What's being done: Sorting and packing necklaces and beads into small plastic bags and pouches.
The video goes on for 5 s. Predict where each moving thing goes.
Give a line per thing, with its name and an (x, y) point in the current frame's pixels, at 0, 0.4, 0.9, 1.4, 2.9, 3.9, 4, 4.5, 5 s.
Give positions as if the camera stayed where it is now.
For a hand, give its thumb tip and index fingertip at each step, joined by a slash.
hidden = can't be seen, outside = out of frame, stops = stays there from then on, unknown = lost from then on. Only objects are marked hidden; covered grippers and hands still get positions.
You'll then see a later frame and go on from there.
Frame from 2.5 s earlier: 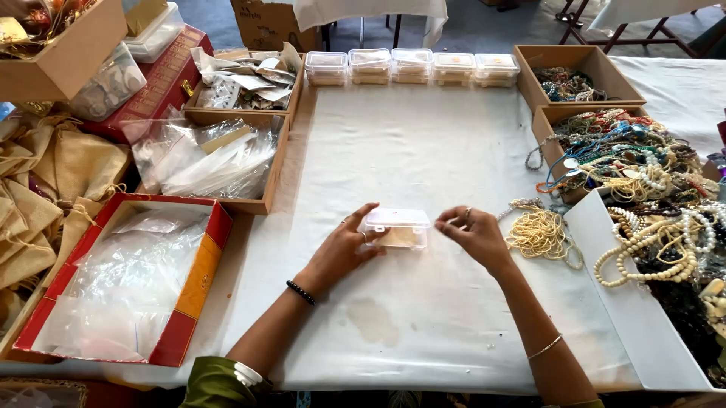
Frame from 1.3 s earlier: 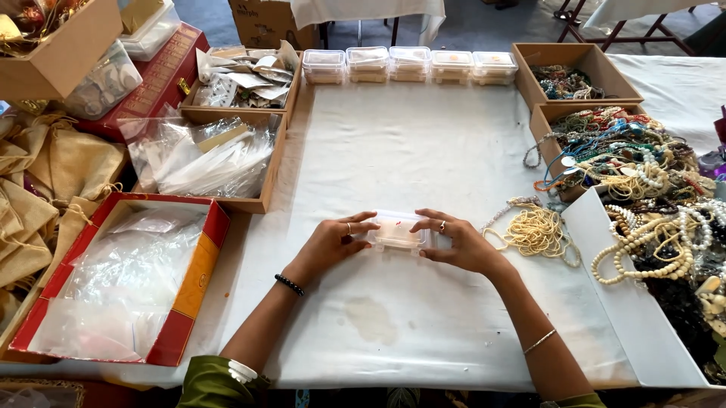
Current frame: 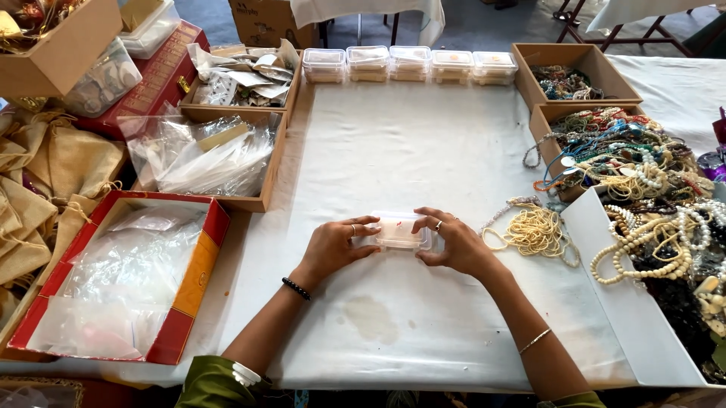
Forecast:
small clear plastic box with lid: (402, 232) (390, 220) (331, 115) (306, 79) stops
long thin necklace with spaced colored beads: hidden hidden hidden hidden hidden (529, 194) (548, 184) (555, 171) (545, 167)
left hand: (377, 251)/(377, 232) (376, 239)/(377, 220) (369, 243)/(370, 238) (364, 236)/(365, 233) (370, 240)/(370, 238) (377, 232)/(377, 227) stops
right hand: (421, 257)/(418, 232) (418, 246)/(417, 220) (359, 142)/(358, 124) (331, 106)/(329, 90) (487, 177)/(487, 165) (517, 204)/(527, 203) (552, 176)/(563, 171) (590, 126)/(586, 132) (560, 118)/(571, 101)

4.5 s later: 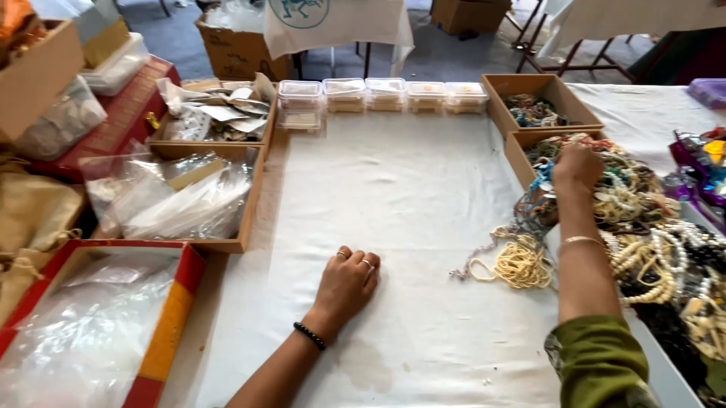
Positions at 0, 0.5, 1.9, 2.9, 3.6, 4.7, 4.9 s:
long thin necklace with spaced colored beads: (539, 198) (535, 201) (444, 238) (352, 229) (377, 240) stops
left hand: (374, 272)/(375, 264) (375, 269)/(375, 266) (369, 269)/(370, 255) (220, 229)/(229, 216) (279, 223)/(282, 215) (306, 245)/(301, 239) (331, 254)/(328, 243)
right hand: (568, 156)/(564, 162) (547, 155)/(556, 139) (355, 304)/(332, 293) (470, 206)/(467, 198) (609, 140)/(605, 134) (466, 223)/(465, 218) (465, 200)/(465, 197)

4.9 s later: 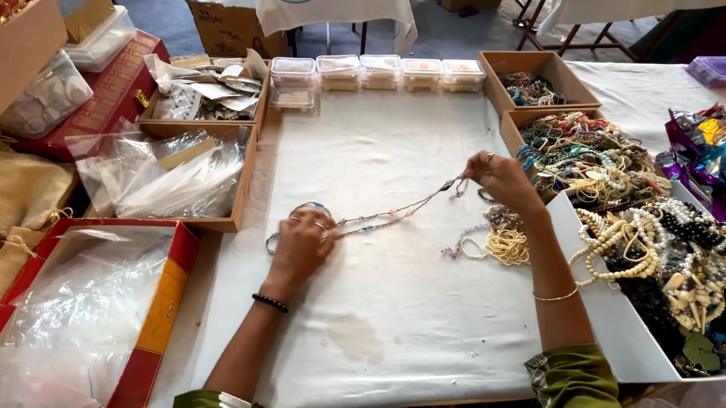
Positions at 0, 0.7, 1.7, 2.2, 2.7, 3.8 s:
long thin necklace with spaced colored beads: (380, 219) (364, 224) (373, 244) (420, 140) (376, 239) (368, 239)
left hand: (332, 233)/(329, 222) (354, 227)/(359, 231) (332, 79)/(325, 78) unknown
right hand: (466, 177)/(466, 173) (403, 251)/(387, 233) (598, 68)/(594, 77) outside (457, 295)/(446, 295) (461, 237)/(451, 232)

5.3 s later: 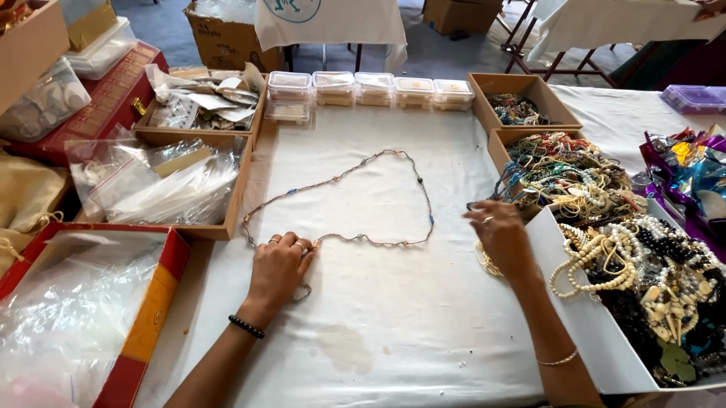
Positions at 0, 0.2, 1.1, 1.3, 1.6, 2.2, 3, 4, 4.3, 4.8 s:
long thin necklace with spaced colored beads: (346, 210) (349, 216) (355, 214) (357, 212) (367, 211) (389, 183) (373, 153) (373, 196) (379, 223) (368, 227)
left hand: (313, 255)/(308, 248) (315, 256)/(310, 252) (302, 287)/(276, 282) (295, 290)/(286, 285) (278, 268)/(279, 261) (270, 53)/(269, 47) (284, 167)/(288, 168) (359, 274)/(340, 272) (396, 324)/(365, 319) (383, 284)/(373, 244)
right hand: (472, 224)/(467, 217) (451, 222)/(431, 218) (450, 228)/(447, 220) (460, 212)/(460, 206) (501, 183)/(500, 179) (568, 59)/(564, 55) (468, 172)/(466, 174) (418, 266)/(416, 265) (447, 304)/(443, 314) (394, 261)/(404, 191)

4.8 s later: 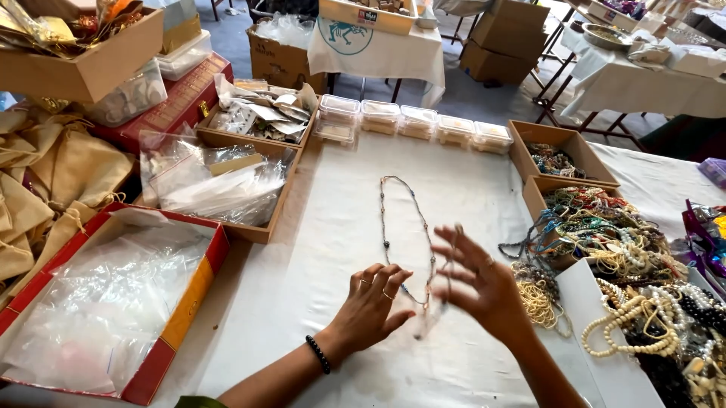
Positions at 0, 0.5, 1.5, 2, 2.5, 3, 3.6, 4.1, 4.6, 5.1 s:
long thin necklace with spaced colored beads: (408, 255) (401, 238) (426, 260) (412, 263) (429, 278) (414, 299) (401, 280) (418, 318) (406, 284) (334, 190)
left hand: (412, 314)/(408, 272) (378, 289)/(386, 276) (370, 255)/(367, 269) (346, 232)/(383, 231) (387, 272)/(396, 287) (396, 278)/(412, 285) (383, 260)/(402, 259) (415, 306)/(422, 324) (413, 306)/(412, 290) (342, 203)/(339, 196)
right hand: (435, 293)/(452, 225) (403, 191)/(394, 178) (493, 228)/(486, 226) (452, 269)/(447, 247) (491, 246)/(490, 236) (419, 306)/(414, 296) (423, 299)/(425, 291) (427, 291)/(425, 275) (423, 302)/(424, 259) (436, 289)/(444, 247)

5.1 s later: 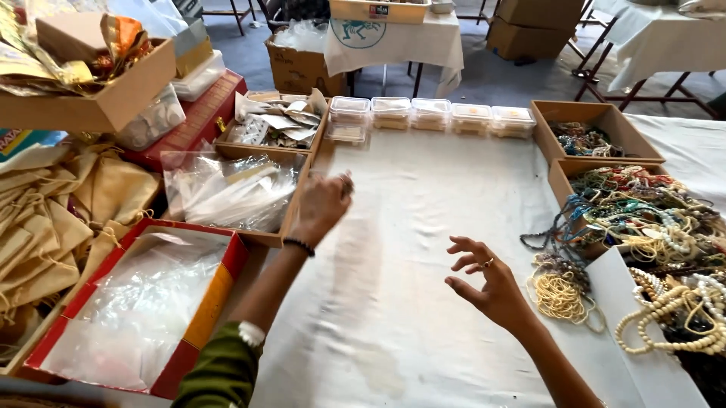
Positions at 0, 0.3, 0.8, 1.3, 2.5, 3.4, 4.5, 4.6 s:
long thin necklace with spaced colored beads: (344, 185) (337, 201) (329, 201) stops
short mottled small-bead necklace: (556, 266) (556, 266) (556, 266) (556, 266) (508, 243) (467, 247) (415, 257) (424, 265)
left hand: (353, 197)/(350, 190) (336, 198)/(325, 196) (393, 264)/(393, 253) (393, 280)/(396, 273) (411, 271)/(423, 270) (423, 281)/(429, 280) (422, 306)/(416, 282) (421, 307)/(417, 296)
right hand: (446, 280)/(453, 237) (447, 279)/(443, 256) (453, 282)/(450, 278) (505, 275)/(512, 267) (542, 215)/(546, 205) (538, 164)/(545, 157) (458, 278)/(457, 279) (462, 271)/(460, 274)

